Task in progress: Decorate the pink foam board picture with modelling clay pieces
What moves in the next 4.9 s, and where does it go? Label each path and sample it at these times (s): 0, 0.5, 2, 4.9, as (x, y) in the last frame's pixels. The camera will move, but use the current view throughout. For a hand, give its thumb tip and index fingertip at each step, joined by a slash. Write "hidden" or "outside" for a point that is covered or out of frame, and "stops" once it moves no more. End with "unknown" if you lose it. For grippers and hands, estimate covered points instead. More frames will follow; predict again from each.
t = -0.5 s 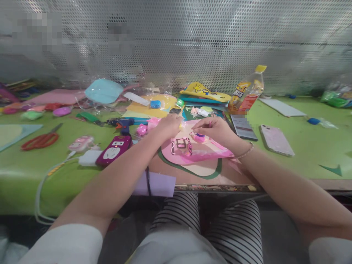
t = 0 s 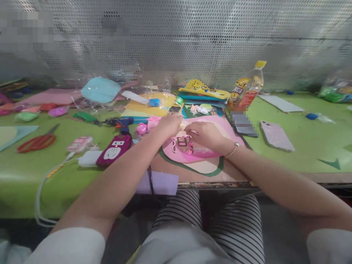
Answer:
right hand: (190, 132)/(185, 133) (188, 133)/(187, 136) (192, 137)/(188, 140) (217, 132)/(221, 129)

